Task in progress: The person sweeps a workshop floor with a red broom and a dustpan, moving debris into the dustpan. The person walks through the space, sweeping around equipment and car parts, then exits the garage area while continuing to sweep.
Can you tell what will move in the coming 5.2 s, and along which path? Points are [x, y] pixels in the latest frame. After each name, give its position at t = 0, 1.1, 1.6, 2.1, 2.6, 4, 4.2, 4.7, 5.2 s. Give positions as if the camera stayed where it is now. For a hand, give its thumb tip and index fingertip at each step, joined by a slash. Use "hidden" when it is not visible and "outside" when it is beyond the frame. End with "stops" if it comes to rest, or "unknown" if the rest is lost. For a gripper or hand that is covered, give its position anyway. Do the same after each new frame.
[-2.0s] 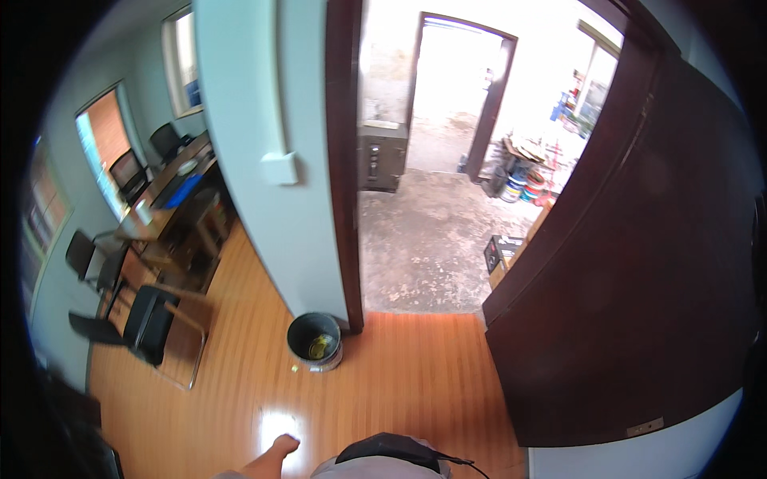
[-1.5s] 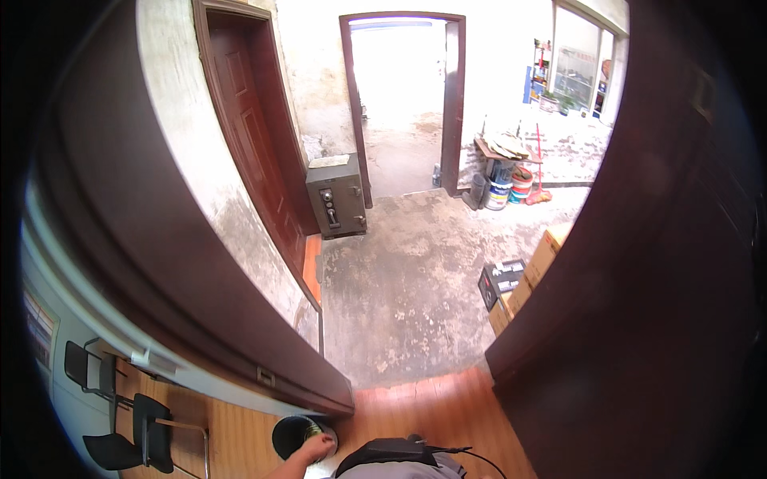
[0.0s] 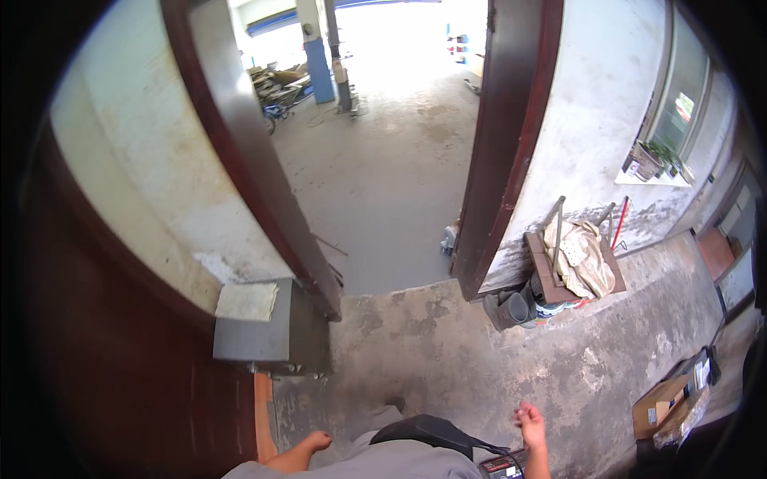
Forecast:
red broom: [621, 222] [621, 222] [621, 243] [643, 263] [652, 323] [616, 385] [577, 385] [507, 348] [437, 257]
long-handled metal dustpan: hidden [601, 270] [601, 270] [601, 270] [601, 270] [582, 384] [517, 421] [421, 442] [427, 421]
left hand: [329, 441]/[328, 439] [634, 253]/[633, 253] [618, 222]/[614, 221] [653, 269]/[656, 268] [624, 245]/[622, 244] [609, 397]/[600, 403] [565, 437]/[558, 444] [447, 458]/[446, 466] [419, 419]/[420, 429]
right hand: [520, 413]/[519, 407] [677, 347]/[675, 343] [674, 282]/[669, 281] [653, 271]/[646, 274] [679, 348]/[675, 349] [651, 392]/[649, 393] [638, 389]/[636, 388] [581, 337]/[589, 334] [491, 285]/[495, 286]

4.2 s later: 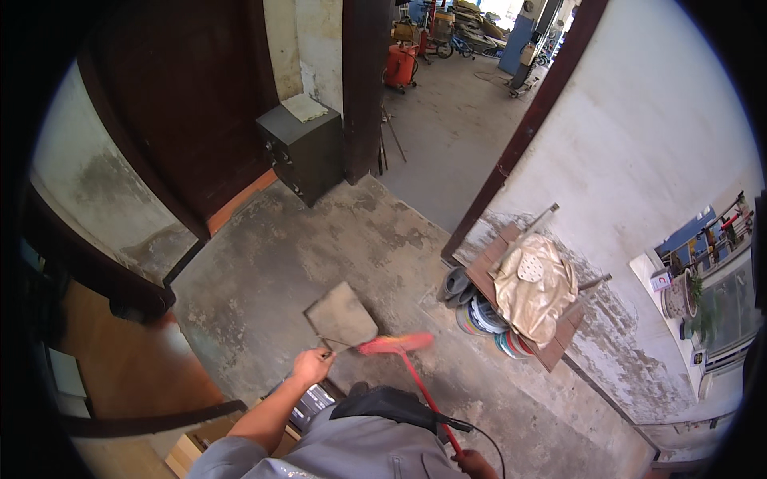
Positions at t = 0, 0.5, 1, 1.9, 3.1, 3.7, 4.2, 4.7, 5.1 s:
red broom: [423, 387] [408, 274] [439, 175] [420, 117] [428, 84] [427, 79] [425, 85] [421, 94] [430, 93]
long-handled metal dustpan: [342, 317] [285, 258] [308, 262] [365, 186] [433, 144] [423, 121] [393, 101] [387, 107] [389, 95]
left hand: [335, 355]/[327, 358] [274, 259]/[268, 267] [300, 236]/[293, 245] [377, 170]/[377, 173] [447, 121]/[448, 126] [440, 102]/[440, 106] [400, 86]/[398, 89] [395, 92]/[393, 96] [394, 80]/[393, 83]
right hand: [451, 460]/[454, 460] [459, 331]/[471, 344] [445, 224]/[449, 230] [445, 125]/[450, 130] [450, 87]/[457, 89] [450, 83]/[454, 86] [448, 88]/[451, 90] [448, 90]/[451, 92] [465, 84]/[469, 85]

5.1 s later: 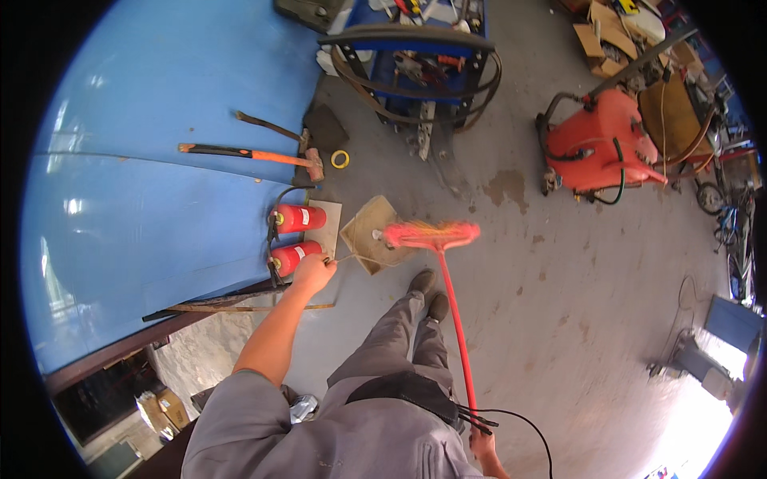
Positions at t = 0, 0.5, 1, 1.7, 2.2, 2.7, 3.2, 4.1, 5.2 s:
red broom: [458, 321] [523, 341] [528, 338] [502, 342] [559, 302] [538, 465] [599, 378] [605, 433] [628, 421]
long-handled metal dustpan: [372, 237] [288, 282] hidden [305, 117] [419, 315] [502, 339] [571, 334] [567, 377] [612, 381]
crumpled white scrap: [379, 235] [339, 198] outside hidden hidden hidden hidden hidden hidden
left hand: [335, 263]/[328, 264] [109, 170]/[124, 160] unknown
right hand: [473, 425]/[471, 434] [482, 402]/[479, 412] [471, 395]/[467, 402] [481, 416]/[474, 420] [543, 348]/[537, 351] outside [576, 429]/[571, 429] outside [615, 472]/[609, 478]

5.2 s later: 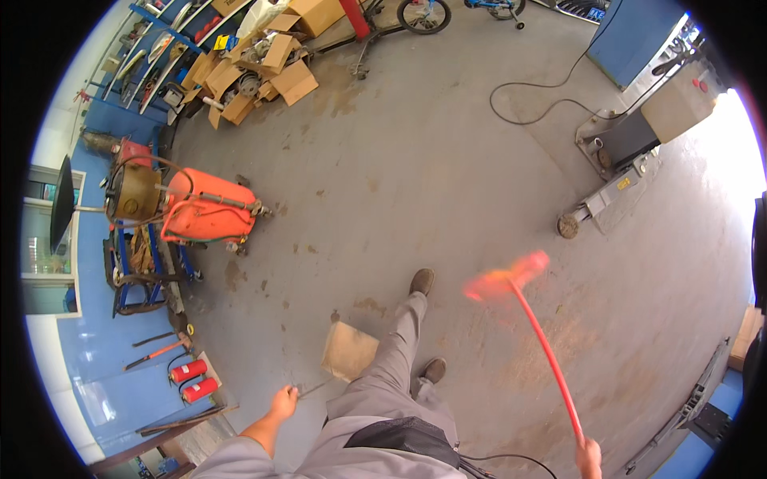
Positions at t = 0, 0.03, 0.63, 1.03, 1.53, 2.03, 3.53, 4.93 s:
red broom: [546, 347] [534, 326] [432, 183] [538, 294] [432, 56] [426, 61] [317, 135] [561, 177]
long-handled metal dustpan: [349, 352] [349, 350] [344, 306] [321, 262] [320, 182] [298, 134] [243, 163] [416, 177]
left hand: [293, 392]/[290, 398] [298, 392]/[295, 398] [301, 380]/[298, 387] [289, 323]/[291, 333] [271, 236]/[270, 247] [246, 182]/[247, 191] [211, 214]/[213, 220] [307, 145]/[304, 161]
right hand: [581, 443]/[582, 454] [574, 423]/[575, 434] [484, 246]/[494, 255] [593, 341]/[594, 353] [461, 88]/[459, 96] [467, 84]/[470, 89] [349, 133]/[367, 138] [541, 232]/[531, 246]

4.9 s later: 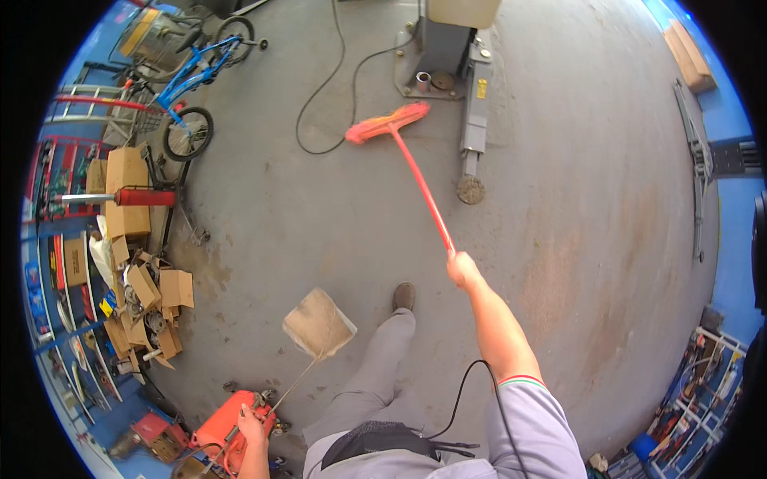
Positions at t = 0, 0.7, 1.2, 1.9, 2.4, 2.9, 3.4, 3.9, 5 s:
red broom: [421, 182] [640, 272] [626, 210] [679, 149] [581, 64] [682, 153] [655, 266] [620, 276] [589, 408]
long-handled metal dustpan: [319, 325] [361, 268] [462, 319] [543, 244] [582, 165] [616, 90] [622, 79] [622, 102] [639, 233]
left hand: [242, 403]/[254, 414] [284, 355]/[289, 370] [412, 390]/[408, 402] [538, 332]/[541, 347] [624, 233]/[625, 249] [625, 98]/[623, 106] [600, 38]/[596, 38] [619, 29]/[616, 24] [659, 161]/[657, 158]
right hand: [451, 258]/[454, 273] [678, 307]/[685, 312] [674, 246]/[675, 247] [716, 166]/[723, 173] [623, 84]/[629, 91] [716, 198]/[719, 209] [647, 254]/[644, 256] [618, 253]/[617, 252] [588, 394]/[588, 397]

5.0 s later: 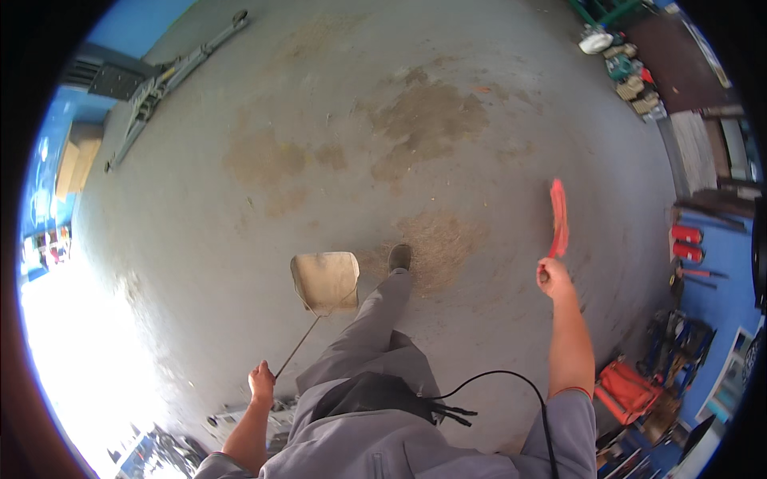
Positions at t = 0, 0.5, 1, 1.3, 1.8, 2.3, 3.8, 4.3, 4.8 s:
red broom: [555, 245] [339, 181] [593, 139] [651, 157] [684, 106] [622, 73] [656, 174] [600, 147] [583, 64]
long-handled metal dustpan: [325, 283] [329, 292] [336, 270] [416, 204] [633, 115] [656, 106] [572, 133] [504, 236] [521, 247]
left hand: [262, 360]/[269, 374] [285, 357]/[286, 365] [293, 310]/[299, 316] [368, 215]/[371, 221] [612, 76]/[606, 104] [620, 59]/[622, 72] [563, 175]/[566, 186] [533, 313]/[534, 319] [509, 312]/[507, 317]
right hand: [537, 261]/[541, 263] [367, 229]/[368, 231] [622, 234]/[615, 223] [653, 217]/[654, 216] [705, 208]/[691, 192] [676, 326]/[667, 337] [652, 182]/[653, 182] [593, 167]/[596, 166] [619, 106]/[620, 114]

